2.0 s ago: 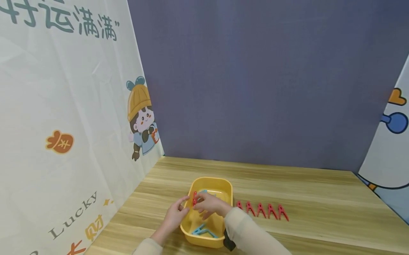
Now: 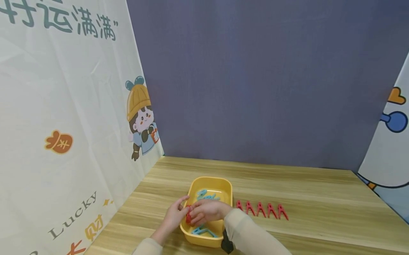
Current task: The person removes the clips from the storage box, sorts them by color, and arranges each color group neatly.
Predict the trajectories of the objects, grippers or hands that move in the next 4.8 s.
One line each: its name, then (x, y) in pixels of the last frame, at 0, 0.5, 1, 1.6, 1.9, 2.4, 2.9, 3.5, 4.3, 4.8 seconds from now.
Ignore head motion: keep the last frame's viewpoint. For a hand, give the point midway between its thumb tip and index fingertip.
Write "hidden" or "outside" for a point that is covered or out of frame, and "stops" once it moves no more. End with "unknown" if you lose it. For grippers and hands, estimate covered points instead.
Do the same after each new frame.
red clothespin: (189, 215) (191, 214) (195, 207) (200, 204) (205, 202) (211, 197) (221, 191) (232, 187) (243, 185) (249, 185)
right hand: (190, 216) (192, 217) (196, 212) (201, 207) (206, 205) (212, 198) (223, 193) (233, 189) (246, 186) (252, 186)

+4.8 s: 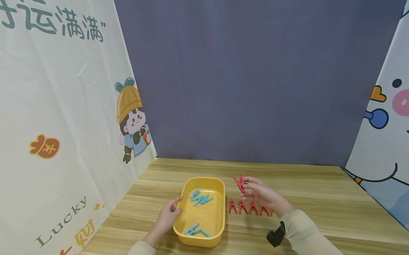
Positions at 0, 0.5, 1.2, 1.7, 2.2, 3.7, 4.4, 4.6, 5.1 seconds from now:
red clothespin: (240, 184) (247, 184) (255, 184) (260, 185) (265, 186) (279, 191) (282, 197) (283, 199) (285, 201)
right hand: (243, 185) (250, 185) (259, 186) (265, 186) (269, 186) (280, 187) (283, 192) (282, 195) (283, 200)

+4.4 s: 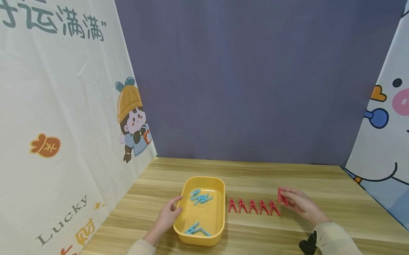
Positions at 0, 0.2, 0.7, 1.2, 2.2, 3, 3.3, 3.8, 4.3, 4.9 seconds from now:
red clothespin: (282, 196) (283, 198) (285, 201) (286, 206) stops
right hand: (283, 192) (282, 194) (283, 199) (286, 202) (288, 207) (292, 199) (288, 194) (275, 185) (264, 180) (252, 180)

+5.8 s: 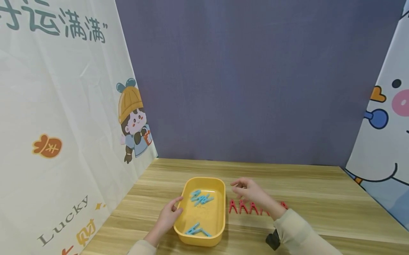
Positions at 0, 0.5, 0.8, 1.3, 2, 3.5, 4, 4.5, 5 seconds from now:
right hand: (234, 188) (225, 193) (220, 197) (210, 203) (199, 213) (192, 227) (191, 230) (193, 234) (193, 237)

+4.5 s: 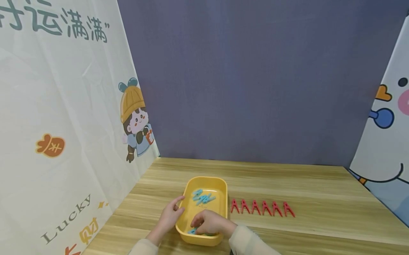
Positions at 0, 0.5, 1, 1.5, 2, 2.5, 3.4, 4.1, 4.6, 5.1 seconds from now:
blue clothespin: (193, 231) (194, 231) (196, 230) (195, 231) (193, 218) (195, 213) (199, 211) (209, 203) (216, 199) (223, 199)
right hand: (195, 234) (195, 236) (195, 236) (196, 235) (193, 221) (193, 213) (198, 207) (210, 202) (218, 199) (224, 198)

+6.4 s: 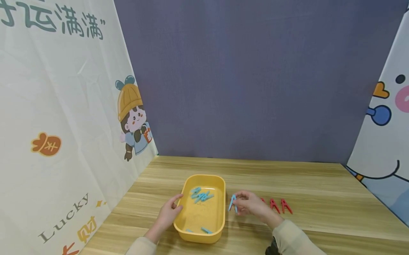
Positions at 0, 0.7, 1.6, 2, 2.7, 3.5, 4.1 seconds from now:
blue clothespin: (233, 203) (233, 212) (234, 219) stops
right hand: (234, 203) (234, 212) (235, 220) (235, 220) (234, 211) (232, 200) (224, 198)

